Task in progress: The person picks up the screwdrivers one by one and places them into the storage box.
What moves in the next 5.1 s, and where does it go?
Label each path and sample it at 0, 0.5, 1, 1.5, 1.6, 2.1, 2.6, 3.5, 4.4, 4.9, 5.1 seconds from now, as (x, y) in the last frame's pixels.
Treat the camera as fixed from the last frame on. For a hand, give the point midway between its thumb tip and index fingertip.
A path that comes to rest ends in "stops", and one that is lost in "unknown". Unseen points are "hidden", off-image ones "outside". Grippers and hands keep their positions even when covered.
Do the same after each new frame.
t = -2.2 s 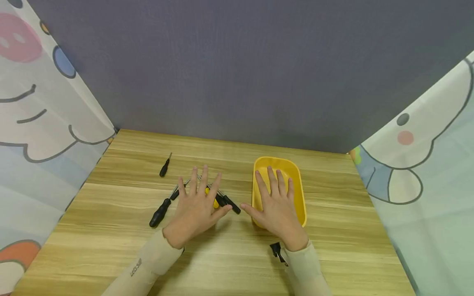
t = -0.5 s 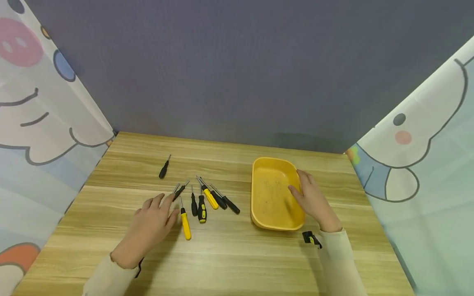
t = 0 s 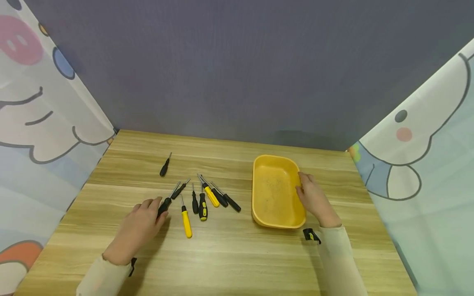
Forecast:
large black screwdriver: (165, 205) (166, 203) (166, 202) (166, 204) (169, 203) (192, 191) (230, 188) (265, 183) (263, 192) (262, 196) (262, 196)
left hand: (158, 211) (156, 214) (156, 217) (158, 219) (162, 218) (186, 204) (225, 201) (264, 192) (270, 197) (269, 197) (261, 199)

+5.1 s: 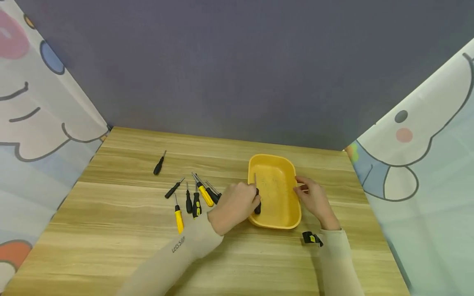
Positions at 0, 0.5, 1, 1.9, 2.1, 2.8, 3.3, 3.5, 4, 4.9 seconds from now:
yellow-handled screwdriver: (179, 217) (179, 217) (179, 218) (179, 219) (178, 220) (180, 218) (200, 203) (214, 198) (250, 189) hidden
left hand: (255, 201) (220, 205) (191, 211) (176, 229) (177, 229) (177, 229) (197, 215) (211, 209) (248, 198) (261, 194)

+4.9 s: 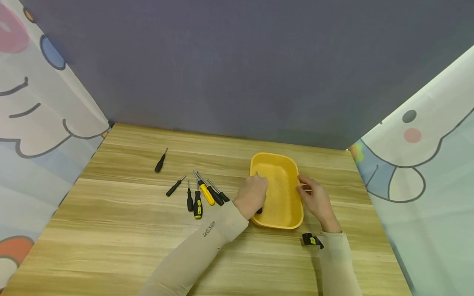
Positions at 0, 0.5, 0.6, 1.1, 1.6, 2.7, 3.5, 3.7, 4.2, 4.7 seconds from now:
small black tapered screwdriver: (161, 162) (161, 162) (161, 162) (161, 162) (161, 162) (160, 160) (167, 159) (175, 158) (206, 158) (254, 174)
left hand: (263, 194) (261, 198) (259, 200) (224, 199) (168, 180) (154, 168) (161, 169) (170, 168) (203, 170) (250, 184)

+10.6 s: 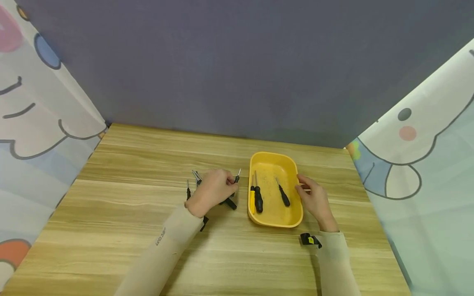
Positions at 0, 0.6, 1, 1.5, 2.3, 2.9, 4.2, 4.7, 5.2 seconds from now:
thin black screwdriver: (236, 180) (263, 186) hidden hidden (267, 201) stops
left hand: (235, 189) (261, 196) (270, 199) (272, 202) (250, 204) (195, 202) (185, 205) (186, 205) (191, 204)

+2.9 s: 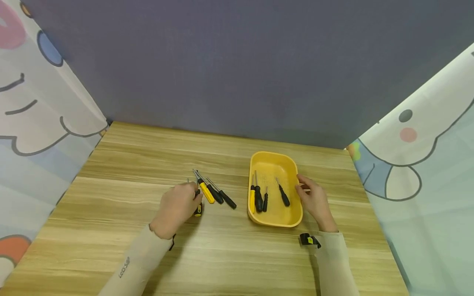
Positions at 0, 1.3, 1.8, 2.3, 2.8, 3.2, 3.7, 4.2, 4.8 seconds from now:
small black round-handled screwdriver: hidden (189, 192) (188, 192) (195, 190) (212, 184) (243, 185) hidden hidden (263, 206)
left hand: (195, 201) (185, 203) (186, 203) (191, 202) (210, 198) (240, 197) (270, 203) (270, 206) (264, 204)

